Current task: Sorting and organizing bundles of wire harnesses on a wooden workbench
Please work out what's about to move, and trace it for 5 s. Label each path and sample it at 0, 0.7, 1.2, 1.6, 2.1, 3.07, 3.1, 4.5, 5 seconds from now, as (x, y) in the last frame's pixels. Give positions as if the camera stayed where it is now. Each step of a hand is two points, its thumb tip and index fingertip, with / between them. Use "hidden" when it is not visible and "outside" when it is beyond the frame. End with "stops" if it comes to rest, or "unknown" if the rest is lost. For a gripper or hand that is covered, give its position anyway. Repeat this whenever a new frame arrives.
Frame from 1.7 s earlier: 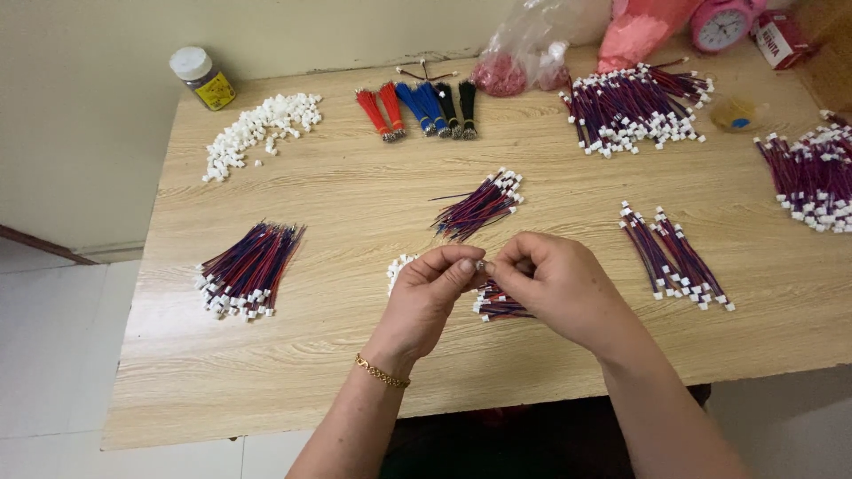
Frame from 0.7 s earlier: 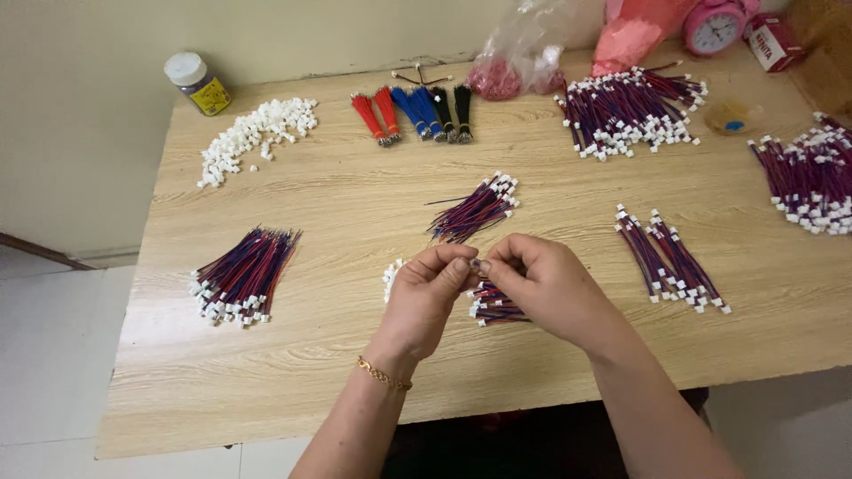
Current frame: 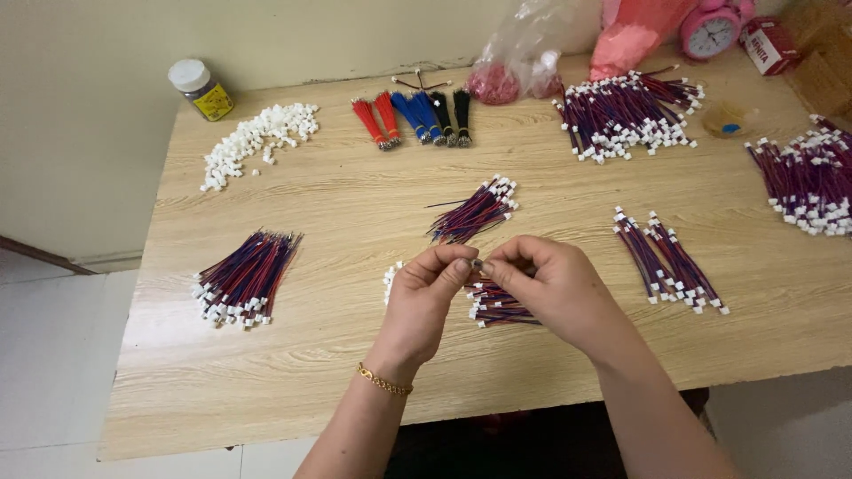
red and blue wire harness: (482, 266) (490, 260) (490, 261) (486, 252) (482, 265) (498, 247) (498, 248) (506, 265) hidden
red and blue wire harness: hidden hidden hidden hidden hidden hidden hidden (494, 222) (488, 200)
left hand: (466, 261)/(473, 250) (461, 251)/(469, 241) (455, 251)/(464, 242) (460, 246)/(467, 237) (459, 257)/(468, 245) (477, 243)/(485, 232) (478, 243)/(486, 232) (450, 269)/(455, 264) (487, 209)/(494, 188)
right hand: (487, 269)/(486, 269) (484, 269)/(478, 257) (480, 283)/(481, 266) (487, 262)/(488, 260) (483, 269)/(487, 272) (496, 245)/(502, 250) (497, 245)/(503, 248) (498, 211)/(508, 217) (504, 201)/(512, 188)

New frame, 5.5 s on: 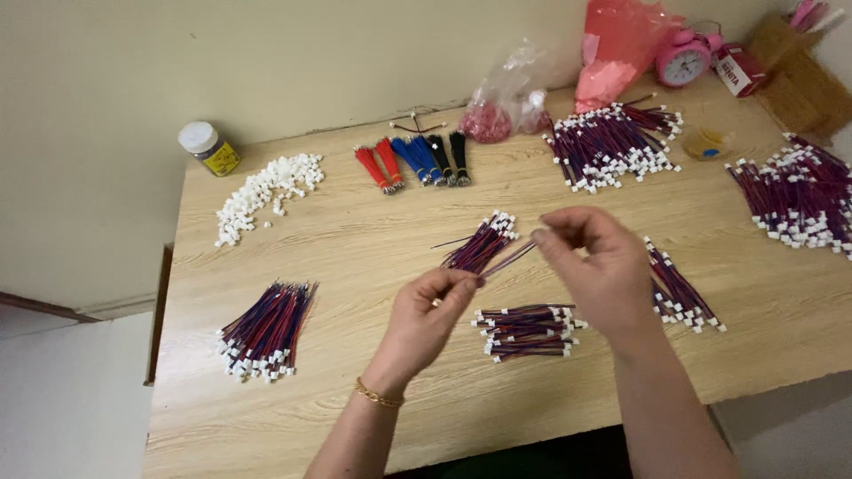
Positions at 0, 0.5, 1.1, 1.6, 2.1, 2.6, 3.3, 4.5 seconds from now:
red and blue wire harness: (509, 258) (486, 275) (472, 270) (471, 270) (469, 274) (463, 275) (444, 282) (468, 288)
left hand: (473, 280)/(481, 278) (470, 286)/(474, 285) (446, 268)/(458, 267) (458, 277)/(460, 277) (454, 273)/(457, 273) (449, 276)/(452, 276) (431, 282)/(433, 279) (439, 275)/(452, 272)
right hand: (540, 236)/(545, 223) (488, 271)/(488, 263) (488, 272)/(483, 277) (483, 269)/(476, 273) (477, 276)/(474, 276) (472, 275)/(466, 266) (450, 282)/(449, 279) (472, 290)/(477, 292)

